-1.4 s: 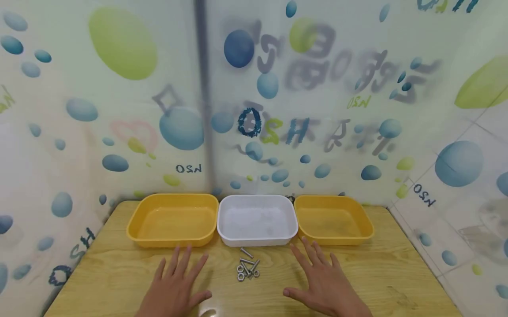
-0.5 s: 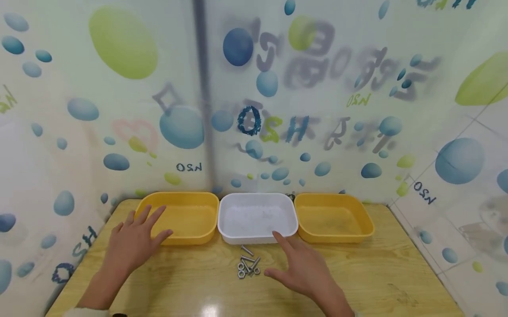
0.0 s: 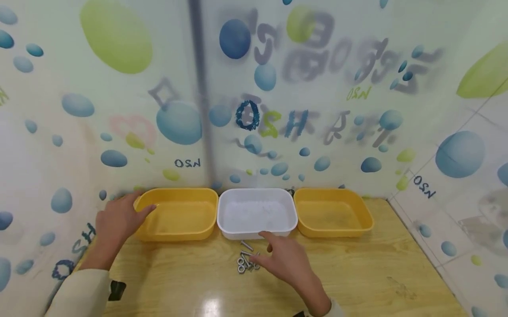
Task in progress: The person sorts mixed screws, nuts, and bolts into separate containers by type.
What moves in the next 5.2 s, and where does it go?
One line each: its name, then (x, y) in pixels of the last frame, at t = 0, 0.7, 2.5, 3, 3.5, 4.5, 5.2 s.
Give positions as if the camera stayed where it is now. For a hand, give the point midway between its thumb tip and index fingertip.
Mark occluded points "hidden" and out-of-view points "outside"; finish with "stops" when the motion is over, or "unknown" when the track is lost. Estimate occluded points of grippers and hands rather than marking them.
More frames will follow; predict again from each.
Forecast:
silver hex nut: (241, 269) (241, 269) (241, 269) (239, 267) (232, 254) (218, 229) (196, 214)
left hand: (144, 200) (133, 194) unknown
right hand: (250, 246) (242, 258) (238, 271) (238, 271) (238, 271) (211, 231) (191, 214)

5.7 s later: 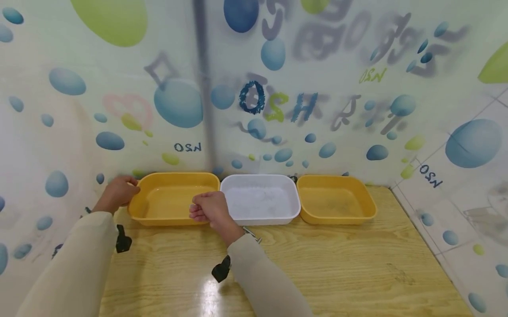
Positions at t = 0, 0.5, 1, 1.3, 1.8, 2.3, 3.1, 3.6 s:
right hand: (187, 200) (190, 200) (194, 206) (202, 212) (214, 220) (222, 228) (233, 239) (236, 246)

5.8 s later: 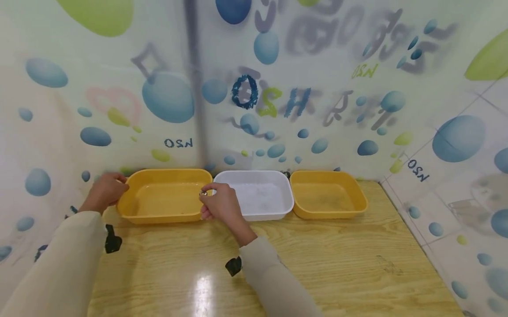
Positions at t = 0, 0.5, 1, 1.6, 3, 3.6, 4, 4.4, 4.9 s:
silver hex nut: (203, 194) (193, 191) (191, 200) (189, 211) stops
right hand: (195, 195) (185, 192) (186, 192) (192, 193) (224, 209) (237, 224) (245, 236) (250, 246) (252, 248)

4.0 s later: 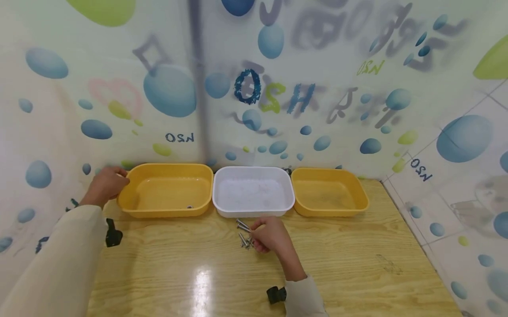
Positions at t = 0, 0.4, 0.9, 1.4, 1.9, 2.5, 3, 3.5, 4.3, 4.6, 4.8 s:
silver hex nut: (253, 243) (253, 243) (254, 241) (252, 233) (236, 206) (215, 188) (202, 183) hidden hidden hidden hidden
left hand: (121, 180) (121, 181) (121, 180) (121, 180) (122, 179) (122, 179) (122, 180) (122, 180) (121, 176) (136, 167) (155, 162)
right hand: (246, 233) (250, 242) (252, 244) (248, 237) (231, 209) (210, 191) (198, 185) (199, 183) (210, 186) (222, 188) (229, 191)

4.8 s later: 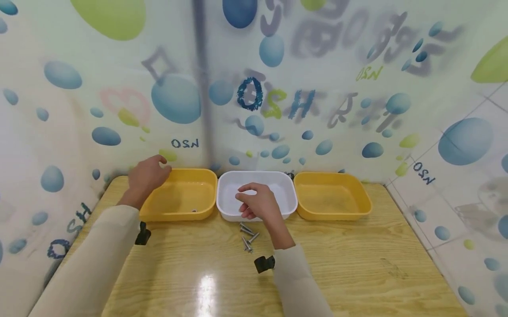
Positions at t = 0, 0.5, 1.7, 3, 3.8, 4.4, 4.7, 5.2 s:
silver bolt: (254, 238) (254, 238) (254, 238) (255, 240) (255, 223) (249, 201) (248, 195) (233, 210)
left hand: (161, 167) (197, 175) (213, 190) stops
right hand: (232, 194) (242, 208) (250, 243) (251, 244) (250, 226) (243, 203) (242, 197) (246, 193)

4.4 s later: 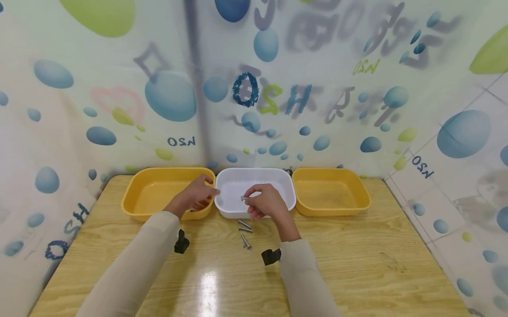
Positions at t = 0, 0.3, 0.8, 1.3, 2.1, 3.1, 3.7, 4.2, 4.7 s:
silver bolt: (245, 199) (245, 193) (229, 208) stops
right hand: (240, 201) (240, 195) (244, 191) (243, 194) (242, 217) (245, 233) (245, 234) (246, 233) (246, 224)

